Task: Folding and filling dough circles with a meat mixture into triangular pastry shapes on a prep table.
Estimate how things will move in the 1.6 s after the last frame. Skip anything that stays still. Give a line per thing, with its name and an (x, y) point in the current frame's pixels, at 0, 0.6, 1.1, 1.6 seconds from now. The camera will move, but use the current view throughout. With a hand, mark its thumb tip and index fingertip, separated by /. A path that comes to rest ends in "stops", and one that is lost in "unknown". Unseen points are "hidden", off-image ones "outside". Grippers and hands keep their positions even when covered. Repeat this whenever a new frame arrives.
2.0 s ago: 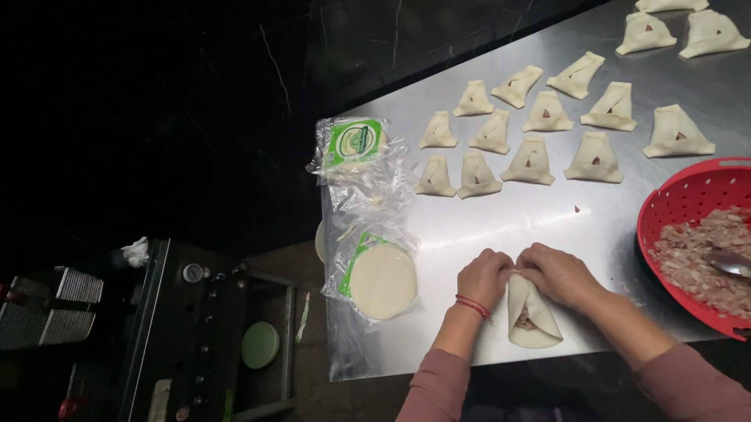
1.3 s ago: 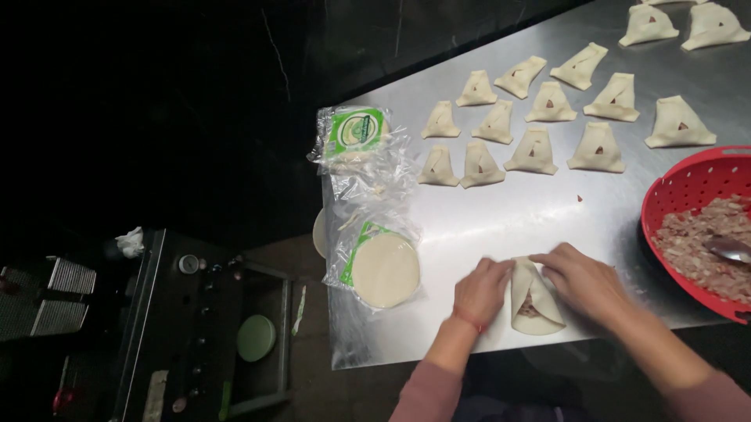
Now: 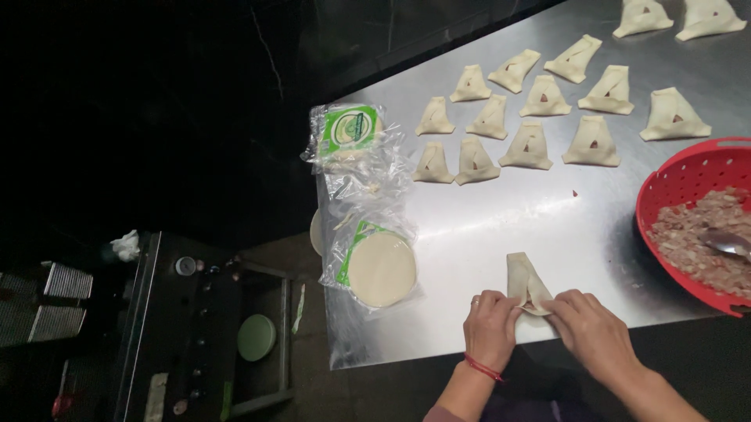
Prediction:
left hand: (517, 310)/(517, 301) (512, 304)/(495, 294) (514, 306)/(499, 281) (526, 276)/(507, 264)
right hand: (550, 320)/(547, 302) (552, 305)/(560, 297) (549, 301)/(554, 279) (549, 286)/(547, 273)

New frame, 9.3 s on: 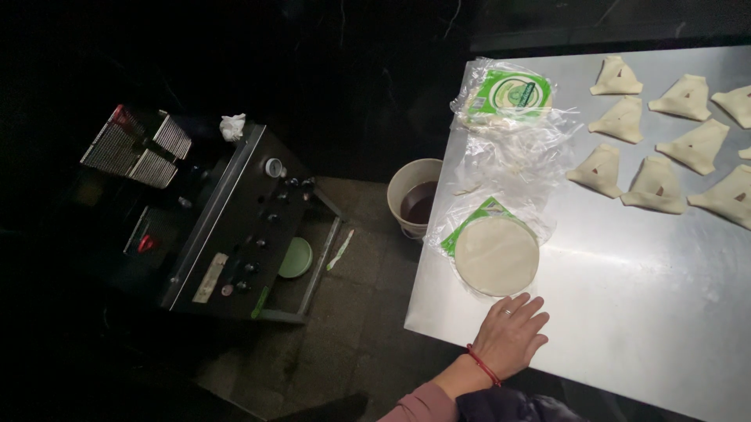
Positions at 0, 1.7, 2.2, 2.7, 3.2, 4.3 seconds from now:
round dough circle: (496, 254) (496, 254) (499, 258) (499, 255) (502, 275) (517, 288)
stack of dough circles: (496, 257) (496, 257) (496, 257) (498, 257) (499, 277) (512, 293)
left hand: (543, 340)/(545, 317) (460, 274)/(453, 262) (467, 275)/(458, 262) (468, 290)/(456, 273) (474, 288)/(478, 271) (488, 296)/(492, 293)

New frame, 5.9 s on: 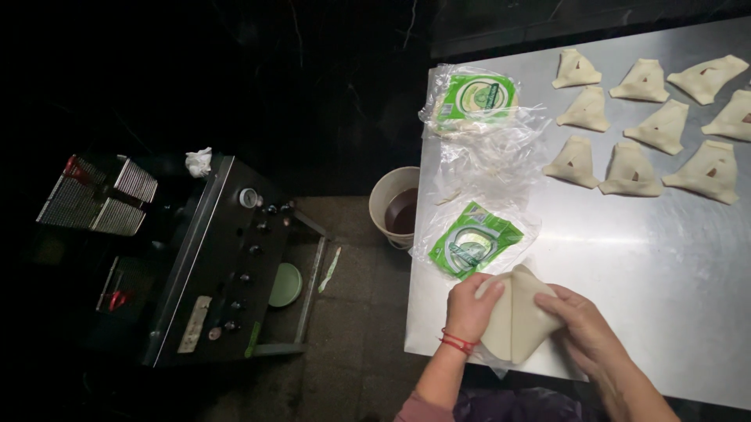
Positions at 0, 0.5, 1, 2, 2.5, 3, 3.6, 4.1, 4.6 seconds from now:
round dough circle: (521, 314) (530, 309) (642, 327) (684, 317) (683, 323) stops
stack of dough circles: (499, 321) (501, 313) (482, 278) stops
left hand: (501, 285)/(496, 280) (492, 280)/(500, 277) (457, 260)/(452, 251) (688, 350)/(665, 291) outside outside outside outside outside
right hand: (540, 296)/(528, 290) (549, 310)/(544, 295) (675, 328)/(670, 315) outside outside outside outside outside outside

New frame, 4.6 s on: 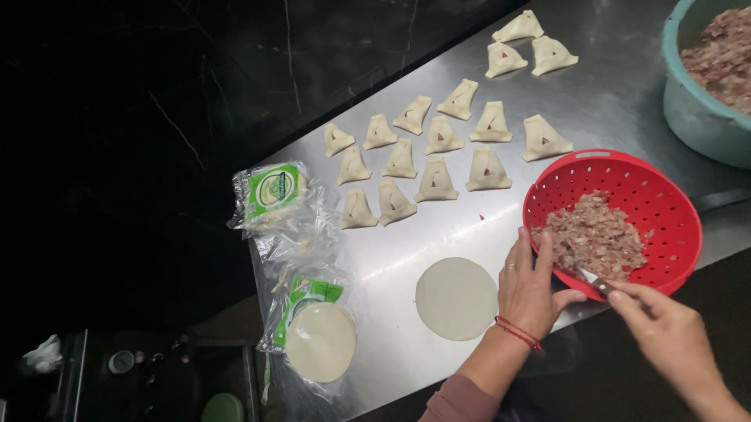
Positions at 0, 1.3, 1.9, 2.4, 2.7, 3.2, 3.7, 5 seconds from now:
metal spoon: (575, 267) (449, 290) (451, 304) (594, 213) (614, 226) (580, 262) (565, 258) (460, 292)
portion of minced meat filling: (567, 258) (446, 292) (448, 294) stops
left hand: (584, 302)/(543, 233) (429, 297)/(428, 291) (435, 301)/(429, 290) (444, 307)/(434, 290) (542, 283)/(512, 249) (564, 282)/(530, 243) (559, 272)/(536, 249) (433, 289)/(432, 285)
right hand: (616, 300)/(615, 287) (489, 343)/(487, 320) (493, 357)/(491, 332) (646, 281)/(649, 269) (647, 268)/(653, 252) (619, 297)/(624, 277) (615, 312)/(620, 295) (494, 338)/(494, 317)

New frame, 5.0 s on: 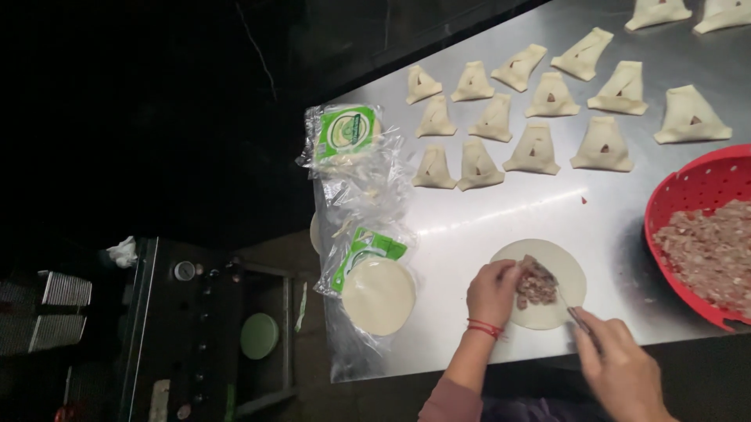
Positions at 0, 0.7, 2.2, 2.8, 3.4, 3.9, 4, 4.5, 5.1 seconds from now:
metal spoon: (546, 279) (541, 296) (680, 279) (649, 269) (544, 292) (722, 239) (736, 258) (747, 257) (747, 257)
left hand: (511, 269)/(508, 264) (514, 266)/(512, 262) (664, 271)/(639, 250) (532, 267)/(521, 251) (523, 302)/(511, 282) (532, 299)/(516, 276) (534, 297)/(516, 273) (501, 269)/(493, 258) (506, 262)/(499, 263)
right hand: (575, 335)/(579, 313) (580, 362)/(582, 335) outside (746, 339)/(732, 317) (596, 351)/(592, 322) (731, 333)/(733, 320) (735, 334)/(737, 322) (593, 293)/(602, 275) (582, 267)/(590, 268)

